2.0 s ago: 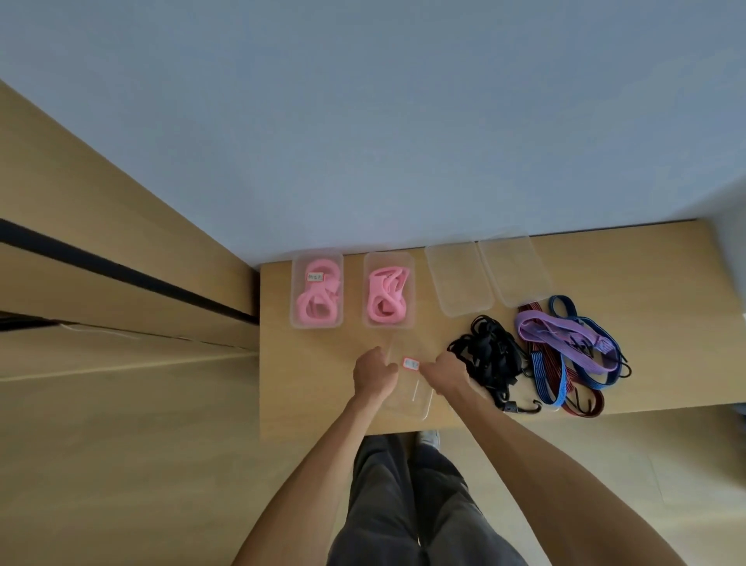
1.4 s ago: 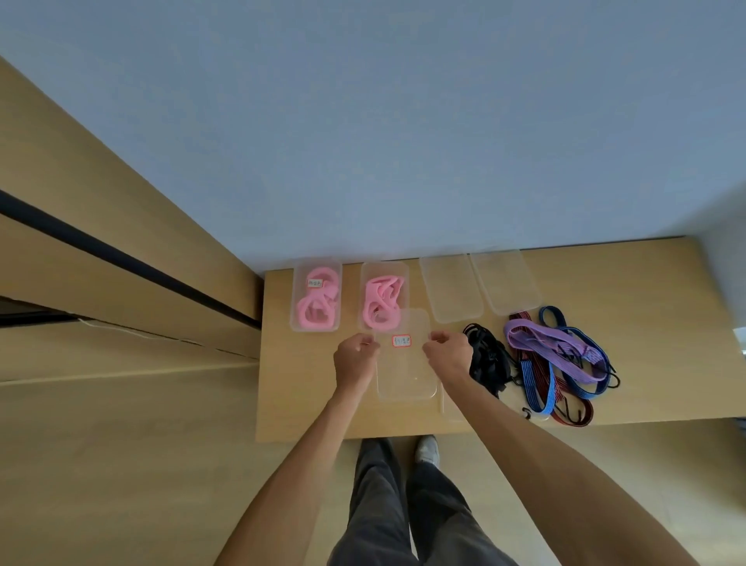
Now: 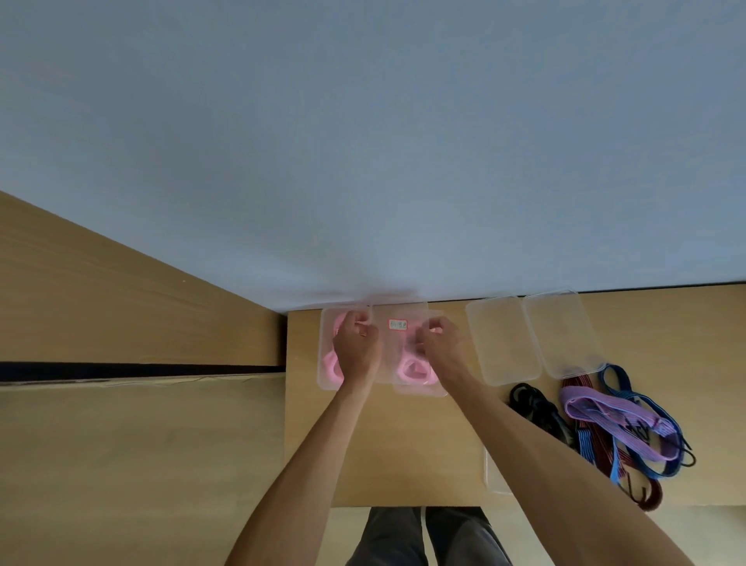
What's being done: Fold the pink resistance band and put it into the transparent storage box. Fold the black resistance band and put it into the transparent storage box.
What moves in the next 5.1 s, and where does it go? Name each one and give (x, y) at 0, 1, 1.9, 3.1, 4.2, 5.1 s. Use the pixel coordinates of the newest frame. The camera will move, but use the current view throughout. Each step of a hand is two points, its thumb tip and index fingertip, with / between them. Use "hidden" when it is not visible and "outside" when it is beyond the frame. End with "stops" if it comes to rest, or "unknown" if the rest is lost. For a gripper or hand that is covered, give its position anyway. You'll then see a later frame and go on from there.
transparent lid with label: (399, 342) (428, 343) (424, 348) (416, 359) (413, 354) (401, 339)
transparent storage box with pink band: (418, 358) (418, 358) (422, 353) (416, 365) (412, 357) (400, 342)
left hand: (365, 332)/(372, 320) (397, 338)/(402, 329) (392, 346)/(394, 343) (402, 381)/(404, 387) (411, 379)/(396, 334) (365, 357)/(359, 331)
right hand: (423, 335)/(421, 330) (456, 330)/(452, 332) (445, 348)/(450, 350) (452, 384)/(445, 390) (408, 380)/(421, 336) (396, 360)/(396, 325)

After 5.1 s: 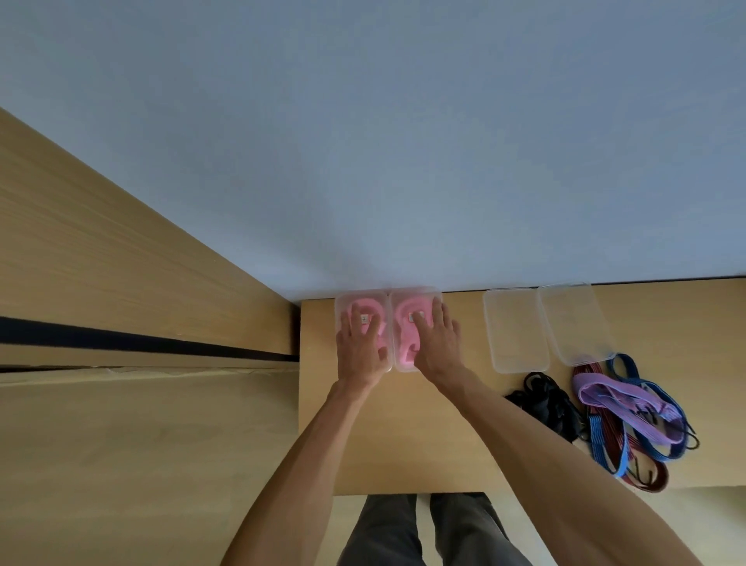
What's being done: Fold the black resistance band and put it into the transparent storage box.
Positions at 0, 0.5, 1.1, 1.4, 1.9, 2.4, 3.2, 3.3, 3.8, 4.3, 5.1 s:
black resistance band with hooks: (549, 401) (549, 401) (549, 401) (546, 406) (549, 405) (557, 406) (586, 387) (586, 380) (546, 353) (530, 378) (508, 380)
left hand: (384, 344)/(377, 319) (474, 353)/(478, 358) (562, 445)/(561, 465) (576, 477)/(575, 473) (579, 470)/(590, 466) (590, 451)/(597, 448) (641, 420)/(641, 428) (653, 409)/(648, 413) (516, 371)/(517, 361) (589, 455)/(591, 475) (490, 407)/(488, 397)
right hand: (415, 347)/(414, 314) (536, 360)/(516, 345) (604, 448)/(602, 447) (591, 462)/(582, 458) (582, 480)/(569, 464) (574, 477)/(559, 446) (589, 410)/(598, 379) (592, 407)/(593, 397) (589, 403)/(582, 402) (569, 413)/(556, 418) (586, 420)/(575, 405)

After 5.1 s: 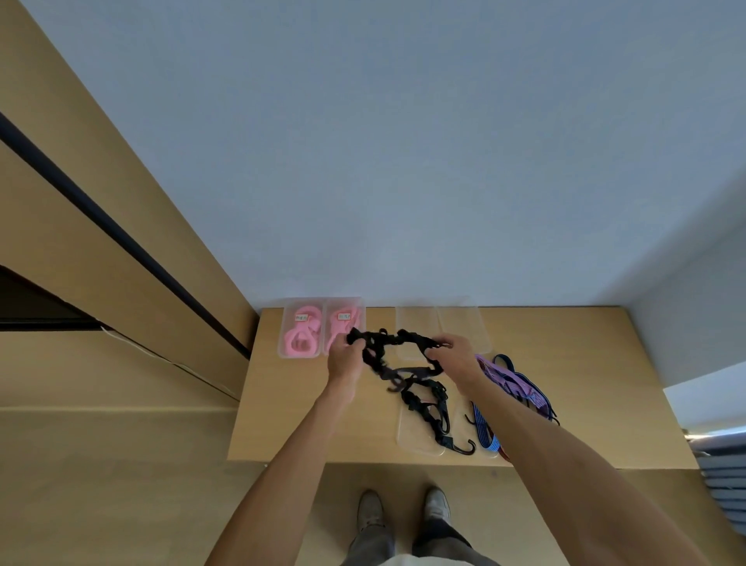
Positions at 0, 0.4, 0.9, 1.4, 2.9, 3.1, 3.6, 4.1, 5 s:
black resistance band with hooks: (394, 345) (390, 346) (373, 363) (378, 349) (401, 356) (398, 353) (384, 342) (425, 329) (431, 322)
left hand: (364, 343)/(365, 338) (351, 326)/(352, 324) (356, 328)/(356, 329) (380, 358)/(379, 343) (388, 364)/(394, 351) (385, 352)/(375, 335) (379, 334)/(381, 322) (363, 313)/(374, 315) (349, 277)/(360, 277)
right hand: (430, 356)/(425, 348) (446, 377)/(446, 365) (414, 379)/(401, 371) (393, 355)/(393, 359) (403, 367)/(383, 336) (397, 350)/(390, 345) (383, 363)/(384, 355) (399, 289)/(387, 291) (410, 267)/(405, 271)

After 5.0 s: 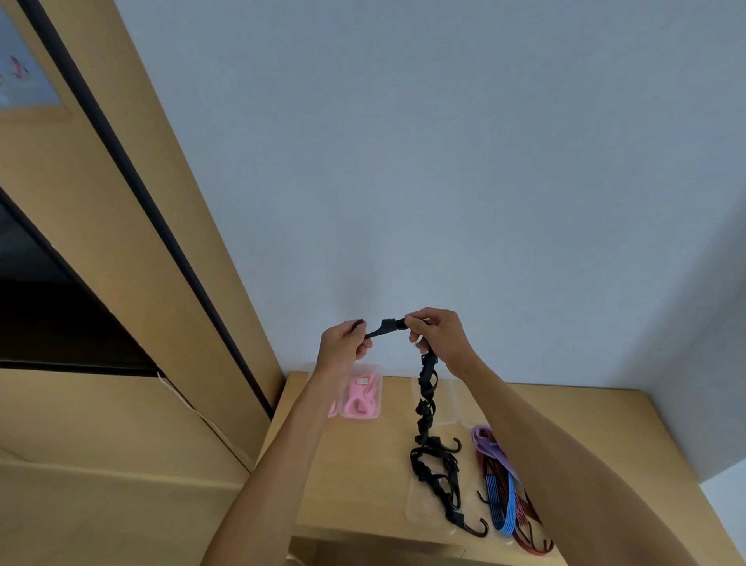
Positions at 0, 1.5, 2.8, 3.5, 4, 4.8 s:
black resistance band with hooks: (428, 371) (416, 352) (403, 321) (370, 325) (389, 315) (367, 324)
left hand: (361, 328)/(370, 328) (360, 334)/(365, 343) (368, 321)/(366, 329) (334, 326)/(330, 334) (371, 311)/(369, 318) (344, 318)/(341, 325)
right hand: (409, 321)/(405, 325) (375, 329)/(375, 317) (382, 298)/(389, 297) (379, 330)/(365, 315) (391, 291)/(387, 293) (378, 332)/(367, 322)

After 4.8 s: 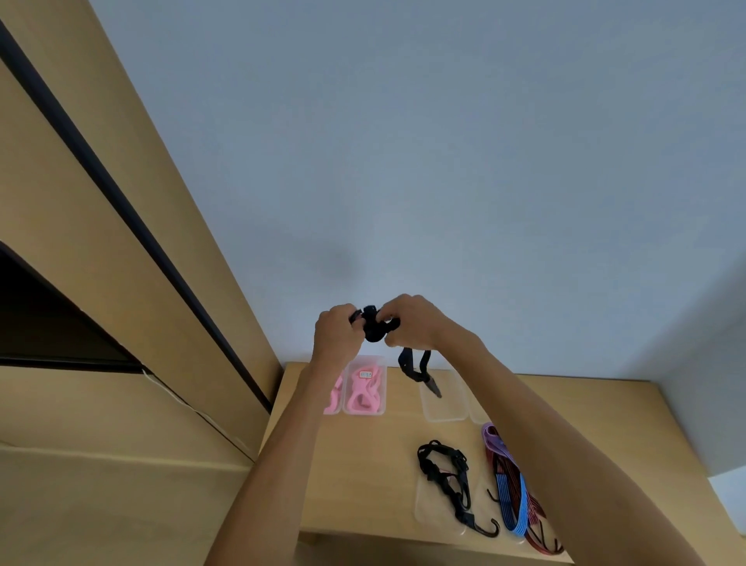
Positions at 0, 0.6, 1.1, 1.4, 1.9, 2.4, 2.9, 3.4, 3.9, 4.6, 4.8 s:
black resistance band with hooks: (380, 328) (402, 337) (369, 302) (351, 317) (369, 351) (393, 345) (395, 342) (399, 319) (387, 312) (364, 307) (370, 302)
left hand: (353, 319)/(351, 330) (387, 334)/(385, 343) (355, 310)/(358, 321) (338, 324)/(338, 341) (352, 354)/(351, 360) (377, 347)/(376, 356) (375, 356)/(383, 354) (380, 323)/(383, 335) (365, 320)/(370, 330) (347, 315)/(351, 327) (355, 310)/(354, 322)
right hand: (394, 339)/(380, 326) (396, 309)/(396, 320) (380, 330)/(376, 330) (385, 342)/(384, 341) (380, 331)/(382, 335) (392, 306)/(388, 316) (393, 307)/(390, 319) (417, 303)/(419, 323) (417, 315)/(422, 321) (384, 306)/(382, 313) (391, 294)/(390, 308)

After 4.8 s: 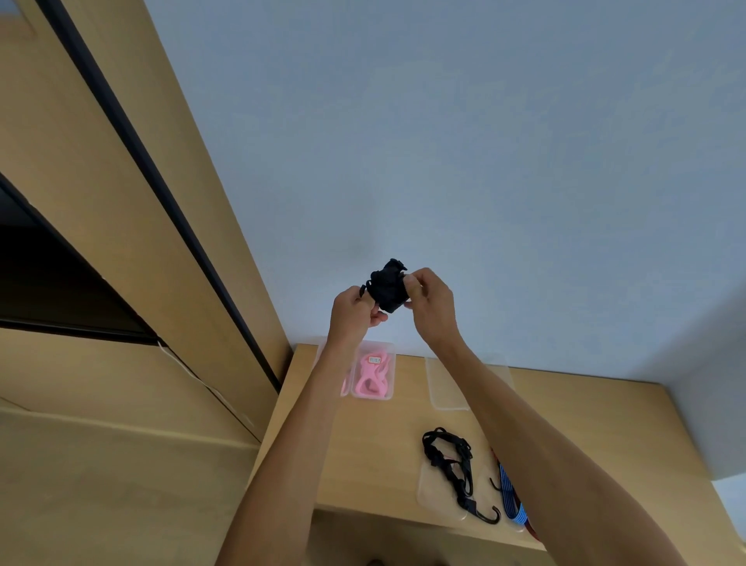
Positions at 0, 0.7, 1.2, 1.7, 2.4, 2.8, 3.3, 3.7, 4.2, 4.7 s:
black resistance band with hooks: (388, 286) (386, 288) (380, 296) (386, 293) (384, 299) (386, 307) (395, 316) (418, 321) (457, 344) (450, 362)
left hand: (373, 293)/(371, 304) (375, 297)/(374, 307) (372, 304)/(373, 314) (372, 318)/(375, 317) (367, 320)/(373, 321) (367, 314)/(365, 319) (375, 321)/(378, 315) (398, 325)/(401, 325) (442, 350)/(445, 352) (434, 368)/(436, 369)
right hand: (410, 278)/(408, 293) (402, 286)/(411, 295) (402, 293)/(397, 288) (388, 309)/(397, 293) (393, 310)/(397, 289) (402, 313)/(408, 289) (417, 316)/(417, 318) (428, 330)/(431, 316) (472, 355)/(465, 345) (468, 371)/(460, 365)

